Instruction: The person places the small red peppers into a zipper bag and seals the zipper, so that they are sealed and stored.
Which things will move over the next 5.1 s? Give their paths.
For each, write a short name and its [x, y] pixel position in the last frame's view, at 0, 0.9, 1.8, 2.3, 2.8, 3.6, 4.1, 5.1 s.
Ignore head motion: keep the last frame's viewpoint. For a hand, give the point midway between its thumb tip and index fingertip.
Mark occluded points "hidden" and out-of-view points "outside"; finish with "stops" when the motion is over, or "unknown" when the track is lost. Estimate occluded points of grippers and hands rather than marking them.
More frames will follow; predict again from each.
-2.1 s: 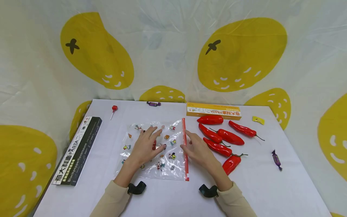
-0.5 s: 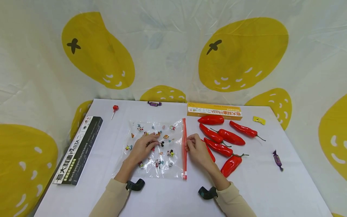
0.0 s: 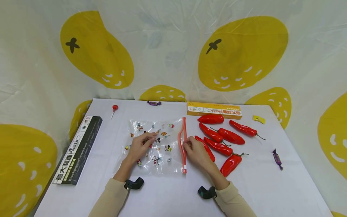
small red pepper: [207, 149] [203, 149] [184, 148] [165, 159] [156, 162] stops
small red pepper: [219, 147] [219, 147] [219, 147] [219, 147] [219, 147] [218, 146] [215, 147] [166, 148]
right hand: [186, 144] [208, 151] [197, 152] [182, 156] [182, 158] [226, 149] [225, 151] [180, 148]

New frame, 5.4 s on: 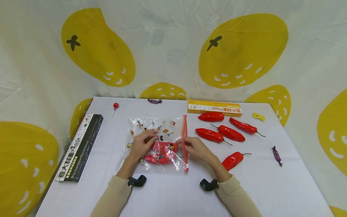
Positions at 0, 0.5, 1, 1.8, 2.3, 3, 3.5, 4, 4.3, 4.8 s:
small red pepper: [210, 135] [210, 135] [209, 134] [204, 133] [177, 137] [165, 140] stops
small red pepper: [232, 134] [232, 134] [232, 134] [232, 134] [232, 134] [232, 134] [232, 134] [230, 133] [227, 134] [211, 126]
right hand: [181, 147] [189, 142] [216, 135] [216, 137] [189, 138] [181, 139] [204, 130] [223, 128] [222, 129] [219, 118]

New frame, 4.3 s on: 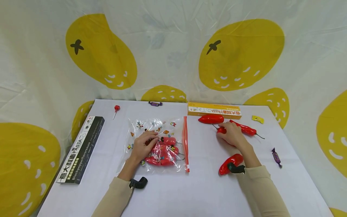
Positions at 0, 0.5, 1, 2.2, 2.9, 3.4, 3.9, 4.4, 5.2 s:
small red pepper: [227, 135] [211, 127] [188, 130] [161, 131] stops
small red pepper: [211, 119] [211, 119] [211, 119] [211, 119] [211, 120] [211, 125] [203, 129] [189, 130] [168, 127]
right hand: [222, 130] [219, 120] [202, 127] [190, 129] [219, 120] [220, 127] [212, 133] [199, 134] [187, 132]

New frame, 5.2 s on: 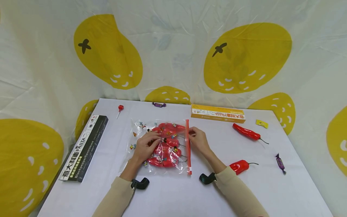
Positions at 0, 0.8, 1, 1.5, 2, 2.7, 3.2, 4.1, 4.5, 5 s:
small red pepper: [247, 132] [247, 132] [247, 132] [245, 132] [245, 133] [211, 135] [177, 136] [168, 140] stops
right hand: [190, 133] [205, 131] [220, 127] [254, 127] [252, 136] [220, 136] [189, 137] [210, 140] [242, 155] [243, 163]

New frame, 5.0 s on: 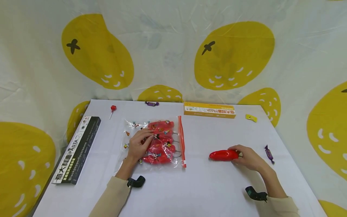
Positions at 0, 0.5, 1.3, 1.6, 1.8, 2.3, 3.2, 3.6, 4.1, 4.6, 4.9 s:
clear zipper bag with cartoon print: [153, 143] [153, 143] [153, 144] [154, 144] [154, 144] [153, 144] [160, 136] [176, 127] [186, 136] [184, 139] [185, 139]
small red pepper: [224, 156] [198, 142] [165, 142] [162, 143] [162, 143] hidden hidden hidden hidden hidden hidden
left hand: [156, 136] [156, 136] [156, 135] [157, 135] [157, 135] [183, 156] [180, 155] [149, 118] [154, 117] [157, 119] [156, 121]
right hand: [235, 156] [209, 144] [181, 143] [181, 144] [187, 140] [187, 122] [195, 120] [218, 113] [224, 113] [172, 116] [159, 120]

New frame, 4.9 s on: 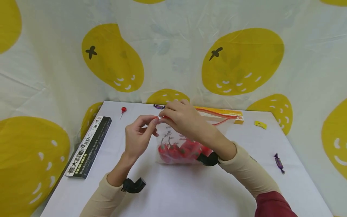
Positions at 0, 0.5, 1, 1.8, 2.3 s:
clear zipper bag with cartoon print: [187, 139] [185, 139] [180, 137] [182, 129] [182, 147]
left hand: [160, 121] [157, 119] [147, 114] [154, 137] [157, 166]
right hand: [163, 120] [175, 119] [223, 115] [225, 142] [219, 175]

